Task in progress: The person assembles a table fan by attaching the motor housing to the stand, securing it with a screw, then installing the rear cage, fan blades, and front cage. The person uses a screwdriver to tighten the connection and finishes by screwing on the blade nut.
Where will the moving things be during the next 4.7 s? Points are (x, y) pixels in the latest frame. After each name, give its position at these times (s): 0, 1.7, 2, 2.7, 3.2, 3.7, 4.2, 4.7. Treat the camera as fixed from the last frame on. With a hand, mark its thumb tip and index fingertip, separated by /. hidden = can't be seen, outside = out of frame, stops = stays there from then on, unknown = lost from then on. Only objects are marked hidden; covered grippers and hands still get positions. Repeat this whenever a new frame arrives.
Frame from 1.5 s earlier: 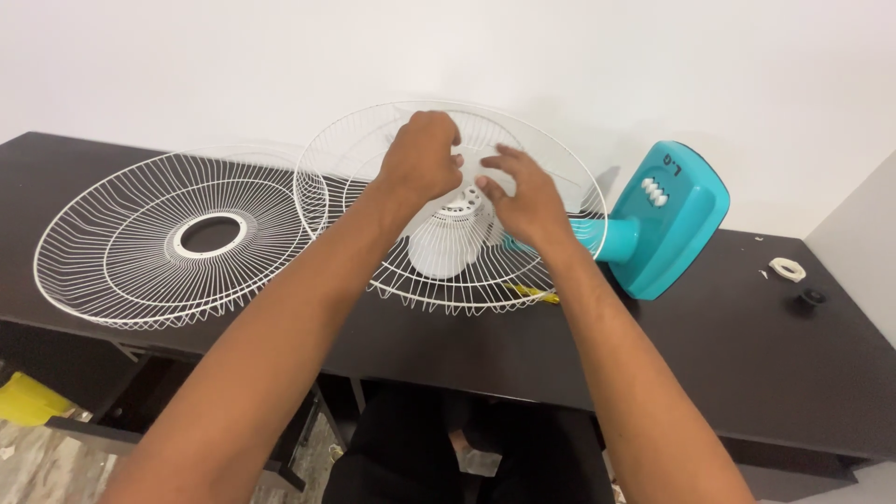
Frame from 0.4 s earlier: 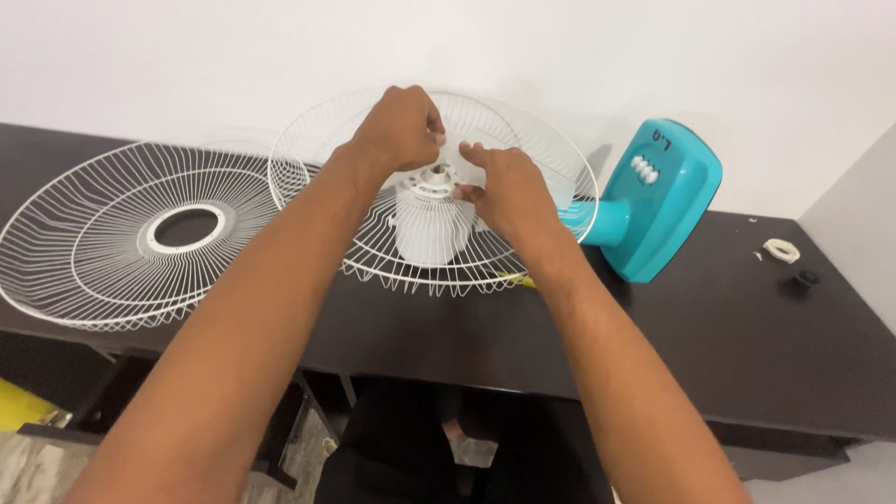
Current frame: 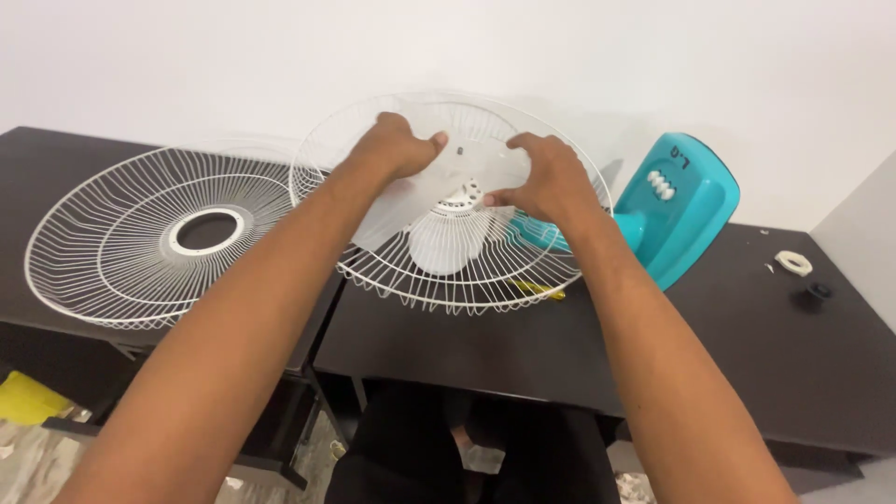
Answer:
translucent three-blade fan propeller: (459, 153) hidden hidden hidden hidden hidden (153, 234) (153, 234)
white plastic lock ring: (792, 262) (792, 262) (792, 262) (800, 276) (797, 291) (830, 229) (509, 122) (464, 187)
right hand: (486, 207)/(512, 143) (820, 201)/(832, 198) (862, 284)/(881, 266) (819, 293)/(811, 269) (797, 296)/(802, 273) (843, 222)/(847, 210) (510, 119)/(513, 94) (470, 174)/(474, 165)

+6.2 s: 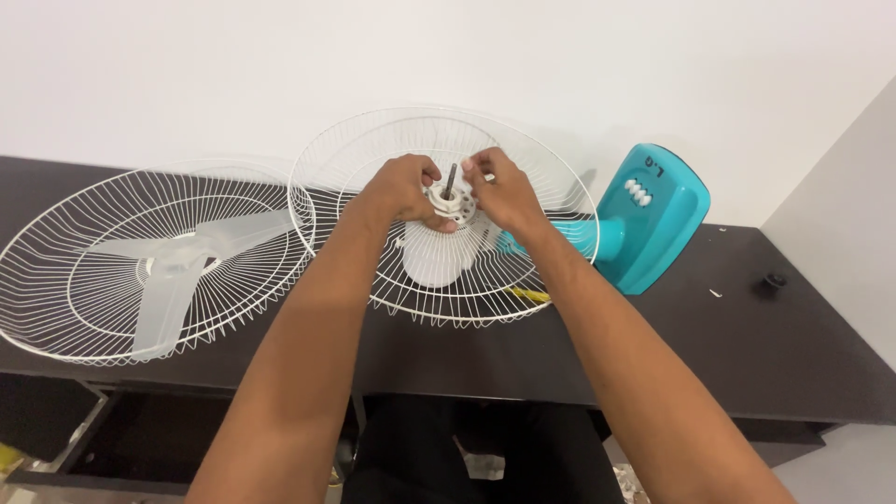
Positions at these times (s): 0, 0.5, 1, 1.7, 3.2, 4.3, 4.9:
left hand: (446, 237)/(431, 182) (447, 234)/(431, 183) (437, 196)/(431, 176) (441, 215)/(427, 180) (429, 198)/(429, 179) (431, 201)/(429, 181) (438, 213)/(428, 179)
right hand: (463, 159)/(472, 171) (485, 148)/(477, 177) (485, 159)/(472, 184) (481, 169)/(462, 190) (472, 187)/(462, 181) (471, 182)/(459, 183) (475, 187)/(466, 191)

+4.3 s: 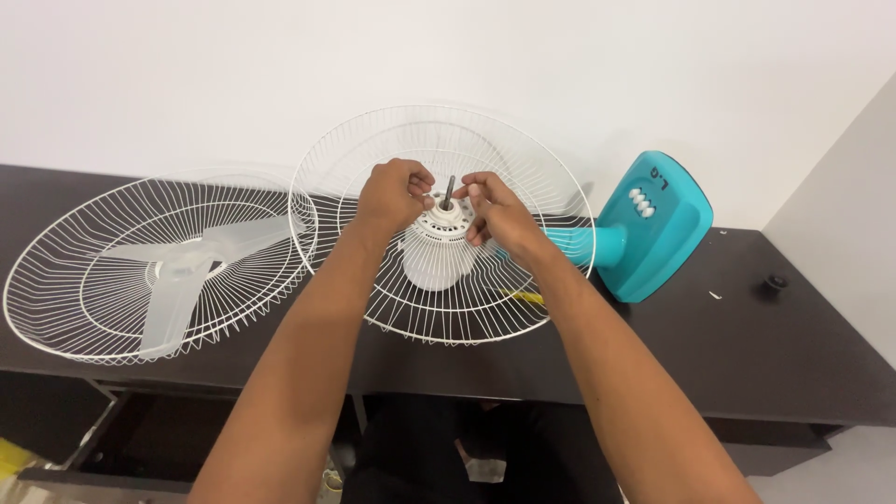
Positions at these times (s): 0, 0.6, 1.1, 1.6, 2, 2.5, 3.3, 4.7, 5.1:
left hand: (433, 205)/(431, 186) (440, 217)/(430, 184) (435, 203)/(427, 190) (456, 232)/(431, 186) (449, 232)/(431, 187) (433, 211)/(427, 190) (423, 187)/(425, 191) (420, 205)/(426, 184) (423, 206)/(422, 195)
right hand: (472, 187)/(461, 188) (476, 192)/(467, 195) (474, 190)/(461, 187) (469, 200)/(462, 202) (472, 193)/(465, 193) (465, 205)/(461, 204) (464, 201)/(467, 203) (452, 206)/(460, 219) (456, 206)/(460, 213)

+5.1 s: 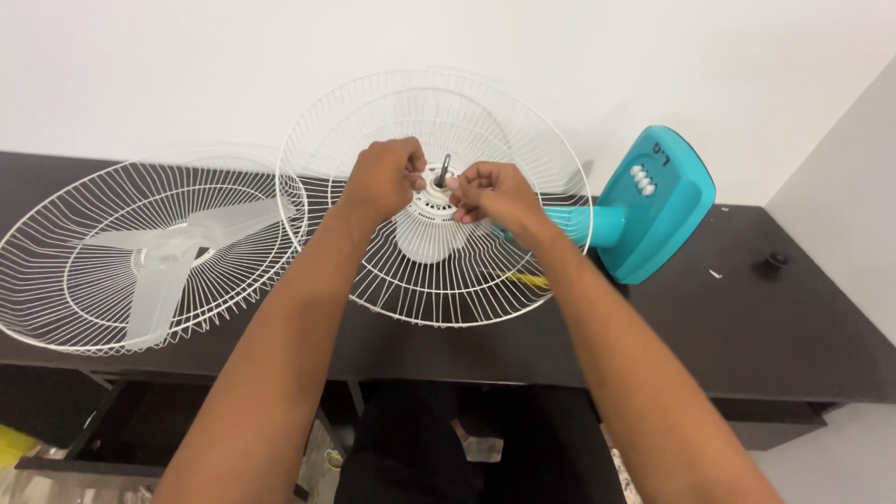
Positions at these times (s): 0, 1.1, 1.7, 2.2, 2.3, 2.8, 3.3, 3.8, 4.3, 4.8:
translucent three-blade fan propeller: (172, 246) (172, 246) (172, 246) (172, 246) (172, 246) (155, 231) (136, 54) (426, 29) (453, 99) (444, 128)
white plastic lock ring: (438, 186) (417, 178) stops
left hand: (417, 183)/(416, 171) (596, 156)/(585, 124) (422, 93)/(382, 95) (155, 150)/(142, 176) (124, 168)/(118, 193) (129, 225)/(103, 228) (73, 26)/outside outside/(372, 6) (389, 63)/(398, 77) (395, 110)/(405, 125)
right hand: (450, 183)/(455, 191) (584, 162)/(571, 148) (431, 169)/(435, 140) (169, 252)/(180, 217) (149, 261)/(176, 222) (157, 262)/(189, 222) (179, 107)/(165, 42) (472, 65)/(462, 47) (503, 120)/(502, 109) (496, 148)/(498, 137)

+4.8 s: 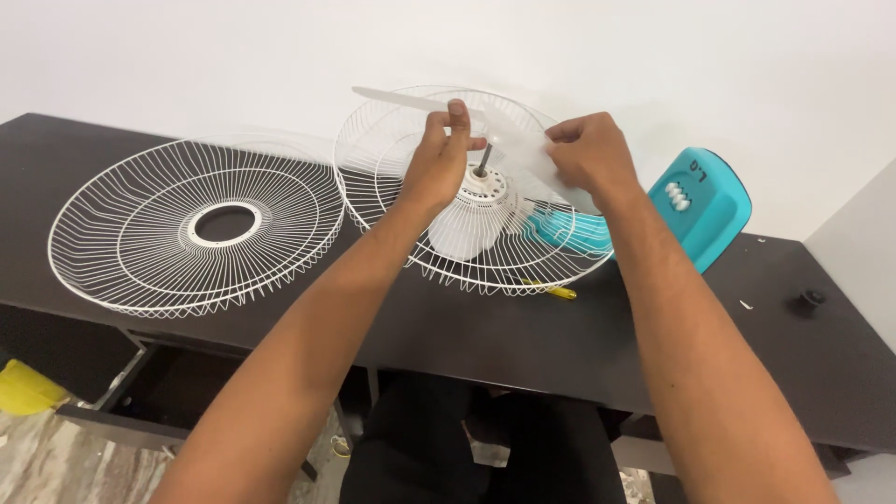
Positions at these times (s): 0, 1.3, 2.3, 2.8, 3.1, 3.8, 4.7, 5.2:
translucent three-blade fan propeller: (493, 126) (484, 146) (486, 149) (472, 154) stops
black blade nut: (812, 298) (812, 298) (812, 298) (812, 298) (812, 298) (850, 326) (824, 313) (841, 184)
left hand: (458, 103)/(460, 120) (485, 150)/(477, 126) (505, 128)/(489, 130) (586, 155)/(576, 148) (711, 150)/(720, 142) (807, 310)/(840, 274) (800, 319)/(798, 310) (834, 187)/(813, 197)
right hand: (550, 149)/(551, 137) (539, 165)/(532, 138) (529, 163)/(540, 160) (585, 192)/(586, 182) (698, 171)/(704, 158) (829, 317)/(877, 293) (814, 316)/(842, 290) (853, 187)/(851, 173)

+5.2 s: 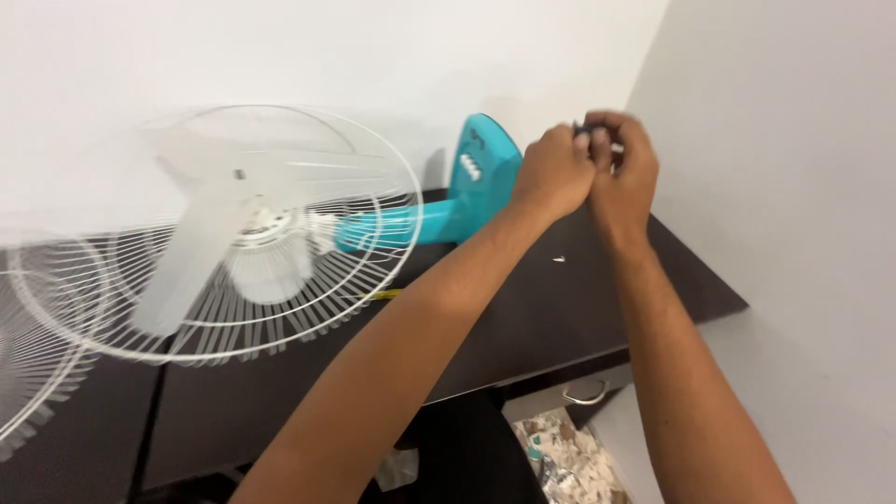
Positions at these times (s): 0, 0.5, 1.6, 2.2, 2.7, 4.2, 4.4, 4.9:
translucent three-blade fan propeller: (239, 178) (239, 178) (273, 161) stops
black blade nut: (584, 133) (259, 122) (222, 148) (204, 153) stops
left hand: (584, 134)/(575, 146) (272, 127)/(268, 121) (266, 191)/(232, 135) (261, 196)/(224, 152) (263, 199)/(224, 136) (272, 193)/(226, 153) (273, 194)/(227, 153) (274, 194)/(215, 144)
right hand: (595, 133)/(591, 120) (280, 115)/(257, 88) (258, 140)/(226, 125) (239, 145)/(220, 125) (244, 119)/(250, 112) (235, 143)/(219, 125) (245, 144)/(225, 127) (237, 145)/(217, 131)

